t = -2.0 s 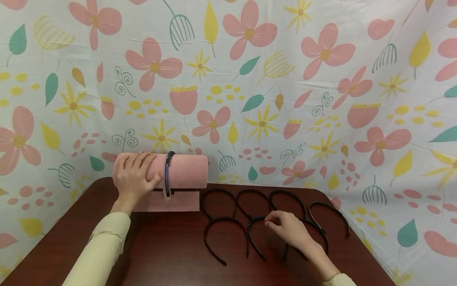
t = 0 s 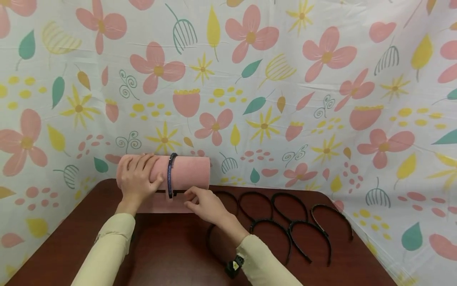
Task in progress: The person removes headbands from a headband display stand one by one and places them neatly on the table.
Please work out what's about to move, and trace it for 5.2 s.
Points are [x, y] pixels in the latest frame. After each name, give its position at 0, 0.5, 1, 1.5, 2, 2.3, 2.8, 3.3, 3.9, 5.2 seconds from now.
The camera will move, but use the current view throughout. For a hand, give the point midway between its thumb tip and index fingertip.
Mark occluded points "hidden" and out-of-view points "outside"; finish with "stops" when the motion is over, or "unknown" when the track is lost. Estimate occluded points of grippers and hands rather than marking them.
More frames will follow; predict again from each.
dark blue toothed headband: [170, 173] [170, 173] [171, 172] [176, 172] [183, 172] [188, 171] [201, 173] [224, 173] [245, 181] [294, 207]
right hand: [191, 200] [179, 193] [179, 190] [189, 191] [198, 192] [203, 192] [216, 192] [231, 193] [251, 203] [301, 228]

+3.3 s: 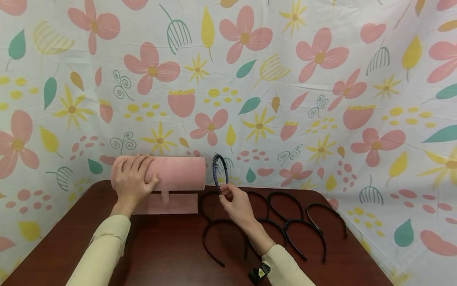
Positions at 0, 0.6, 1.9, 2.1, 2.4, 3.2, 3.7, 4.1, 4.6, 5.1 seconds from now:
dark blue toothed headband: [220, 173] [240, 181] [289, 206] [294, 210] [306, 217] [338, 241] [344, 250] [342, 244] [339, 238] [346, 242]
right hand: [227, 193] [247, 202] [296, 226] [304, 230] [315, 237] [346, 261] [349, 268] [346, 260] [343, 253] [350, 260]

